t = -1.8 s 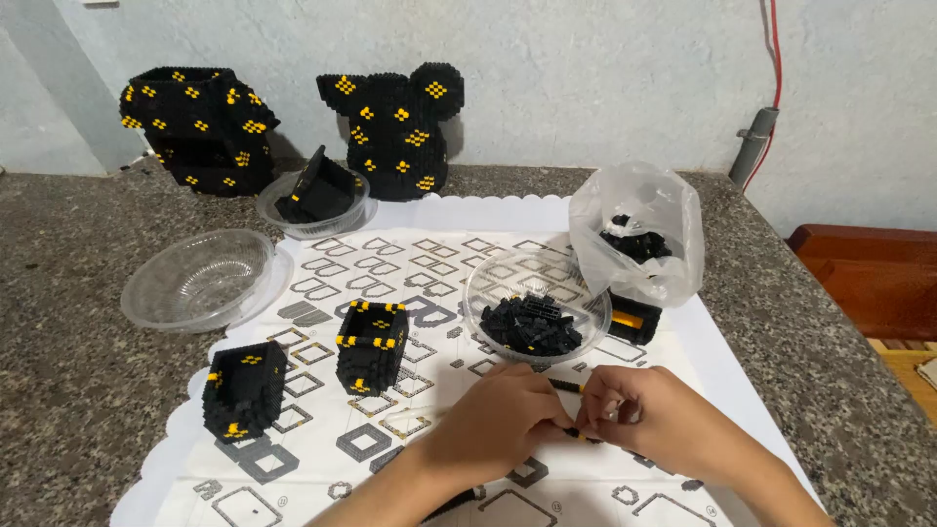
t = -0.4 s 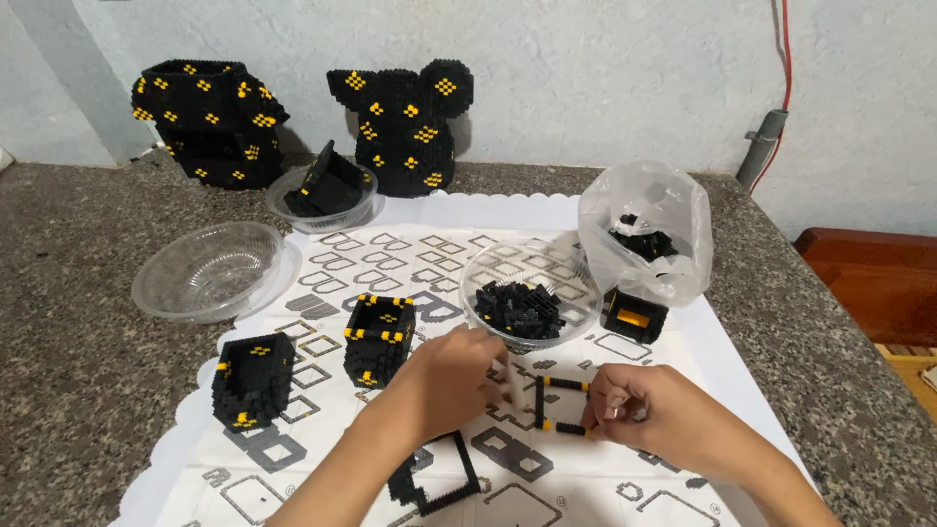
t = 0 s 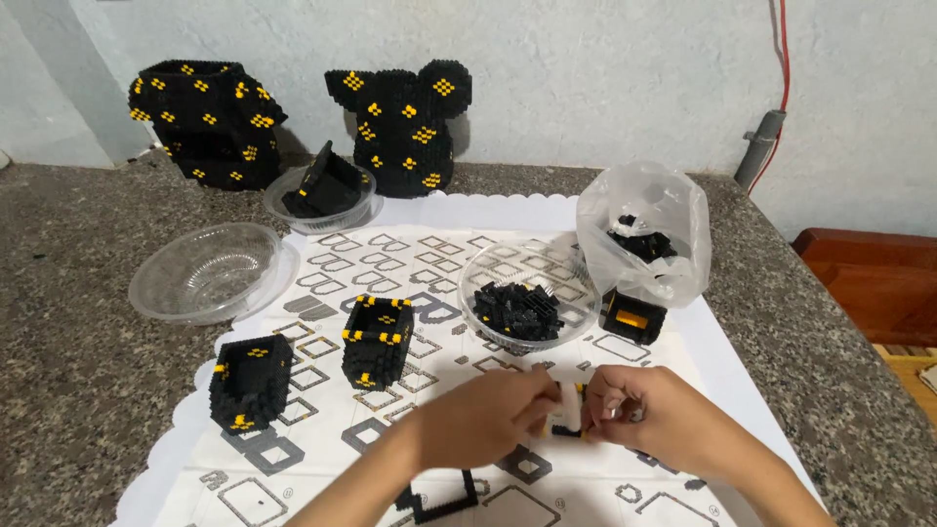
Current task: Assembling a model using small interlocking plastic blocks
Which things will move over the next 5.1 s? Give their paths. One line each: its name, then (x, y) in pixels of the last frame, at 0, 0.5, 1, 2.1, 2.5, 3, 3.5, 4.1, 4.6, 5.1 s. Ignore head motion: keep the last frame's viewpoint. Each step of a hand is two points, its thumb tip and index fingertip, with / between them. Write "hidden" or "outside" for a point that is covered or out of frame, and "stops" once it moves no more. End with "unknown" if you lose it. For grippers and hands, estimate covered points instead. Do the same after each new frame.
small white plastic mallet: (553, 407) (572, 397) (561, 409) (568, 422) (559, 418) (569, 425) (542, 400) (535, 413) (520, 382) (508, 401)
left hand: (544, 407)/(556, 416) (574, 400)/(572, 413) (561, 416)/(571, 420) (567, 431)/(570, 432) (549, 432)/(561, 424) (560, 431)/(577, 428) (537, 406)/(550, 410) (536, 419)/(542, 423) (504, 376)/(515, 378) (501, 319)/(490, 333)
right hand: (594, 431)/(598, 427) (580, 437)/(601, 420) (588, 436)/(607, 422) (595, 438)/(604, 423) (595, 436)/(600, 424) (590, 434)/(601, 418) (597, 434)/(599, 422) (597, 435)/(597, 423) (580, 412)/(572, 404) (575, 390)/(562, 329)

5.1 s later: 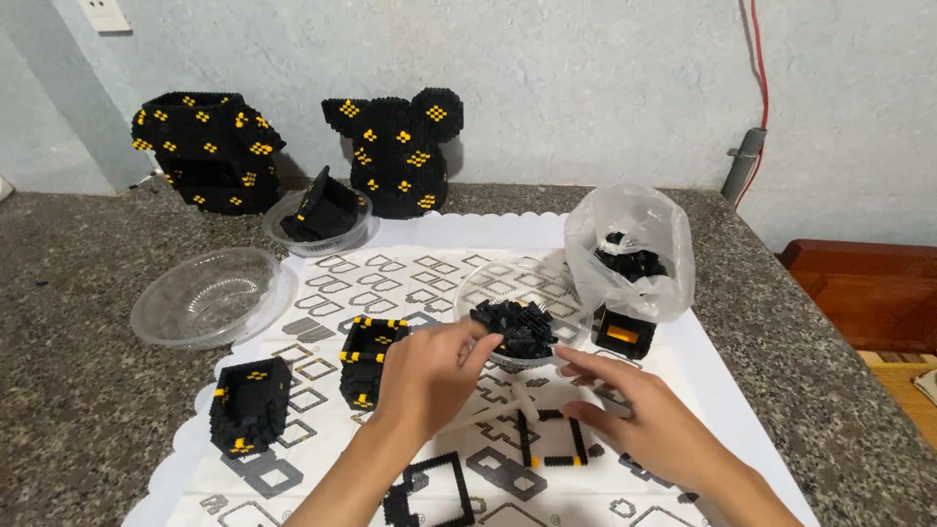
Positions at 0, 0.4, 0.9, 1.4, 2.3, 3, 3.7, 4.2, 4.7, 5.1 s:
left hand: (495, 337)/(485, 351) (502, 365)/(480, 378) (499, 373)/(515, 353) (496, 382)/(523, 359) (435, 372)/(482, 340) (490, 350)/(506, 323) (516, 354)/(514, 321) (514, 361)/(511, 340) (515, 359)/(510, 347) (515, 360)/(503, 338)
right hand: (568, 406)/(554, 346) (568, 406)/(554, 382) (565, 411)/(552, 390) (564, 414)/(552, 393) (564, 414)/(546, 391) stops

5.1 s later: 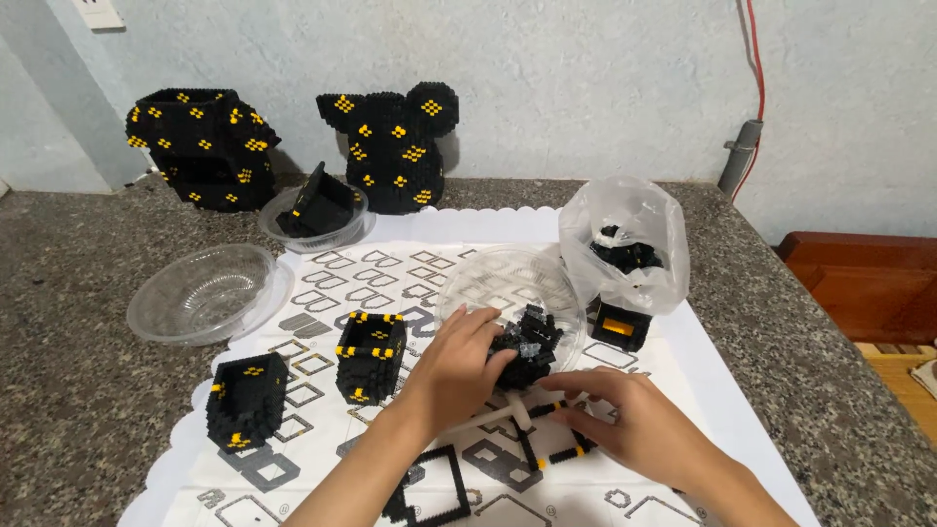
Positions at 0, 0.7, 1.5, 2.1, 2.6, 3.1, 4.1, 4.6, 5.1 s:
clear plastic bowl of loose black blocks: (512, 316) (514, 316) (513, 317) (513, 316) (512, 317) (513, 317) (526, 295) stops
left hand: (511, 354)/(499, 332) (515, 360)/(508, 345) (487, 345)/(503, 343) (490, 337)/(498, 336) (495, 345)/(498, 341) (493, 345)/(501, 332) (536, 419)/(551, 421) (519, 430)/(533, 429) (544, 447)/(551, 446)
right hand: (558, 411)/(536, 386) (558, 412)/(538, 388) (561, 414)/(537, 388) (562, 413)/(537, 388) (561, 415)/(535, 387) (558, 413)/(536, 387) (568, 461)/(567, 447) (570, 464)/(586, 444) (573, 450)/(581, 441)

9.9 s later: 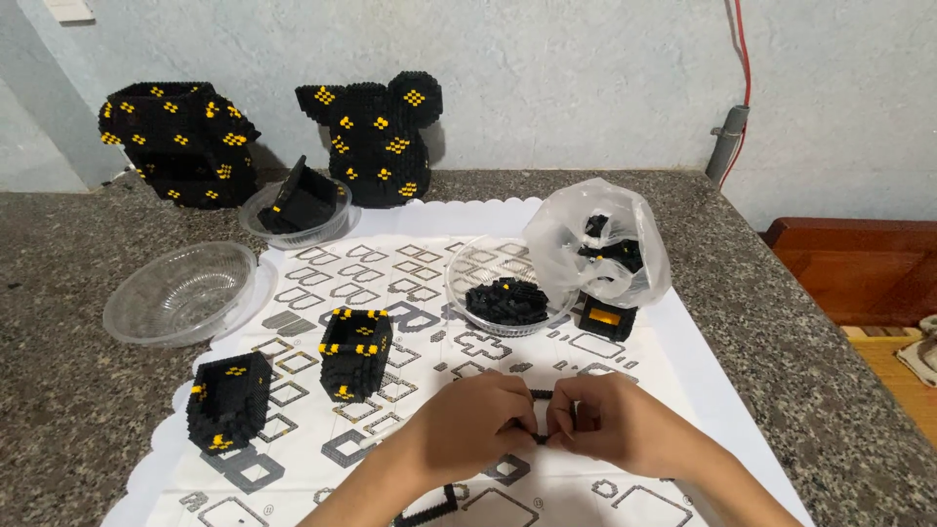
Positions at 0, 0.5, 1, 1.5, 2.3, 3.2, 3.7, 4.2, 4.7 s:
small white plastic mallet: hidden hidden hidden hidden (523, 409) (504, 373) (513, 384) (517, 384) (510, 429)
left hand: (522, 436)/(531, 439) (518, 434)/(526, 445) (483, 404)/(472, 403) (422, 386)/(452, 388) (528, 413)/(533, 413) (516, 376)/(519, 382) (511, 384)/(506, 399) (519, 392)/(528, 391) (513, 438)/(515, 433)
right hand: (560, 445)/(571, 442) (540, 444)/(573, 441) (570, 439)/(568, 437) (553, 432)/(570, 435) (564, 428)/(581, 431) (575, 429)/(568, 433) (564, 438)/(570, 399) stops

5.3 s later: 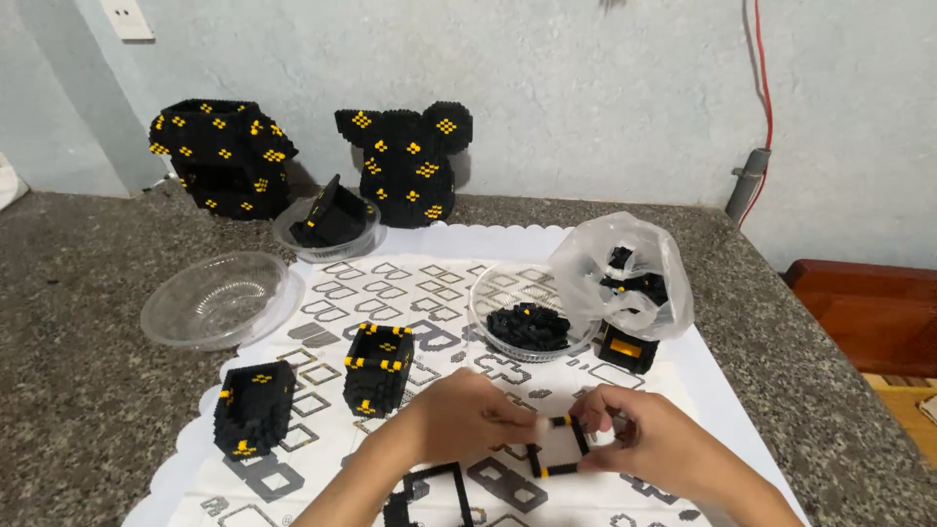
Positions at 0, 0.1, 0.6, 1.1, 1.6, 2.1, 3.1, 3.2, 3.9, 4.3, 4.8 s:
black and yellow square block frame: (558, 445) (558, 444) (558, 444) (556, 445) (557, 444) (561, 439) (573, 442) (571, 442) (577, 435) stops
small white plastic mallet: (533, 429) (530, 416) (529, 393) (533, 405) (546, 398) (506, 375) (489, 413) (489, 413) hidden hidden hidden
black block frame with a stepped tab: (430, 498) (430, 498) (430, 498) (430, 498) (430, 498) (430, 498) (430, 498) (430, 498) (492, 478) (509, 474) (522, 475)
left hand: (544, 430)/(541, 440) (524, 422)/(540, 421) (532, 405)/(542, 400) (531, 410)/(528, 419) (544, 402)/(543, 413) (518, 372)/(523, 378) (449, 398)/(458, 397) (452, 403)/(468, 426) (489, 442)/(489, 432) (506, 439)/(513, 427) (512, 440)/(503, 427)
right hand: (584, 468)/(609, 431) (584, 468)/(605, 433) (584, 467)/(600, 435) (583, 467)/(597, 434) (583, 466)/(582, 431) (578, 468)/(593, 436) (580, 434)/(578, 418) (578, 434)/(577, 423) (584, 422)/(577, 411) stops

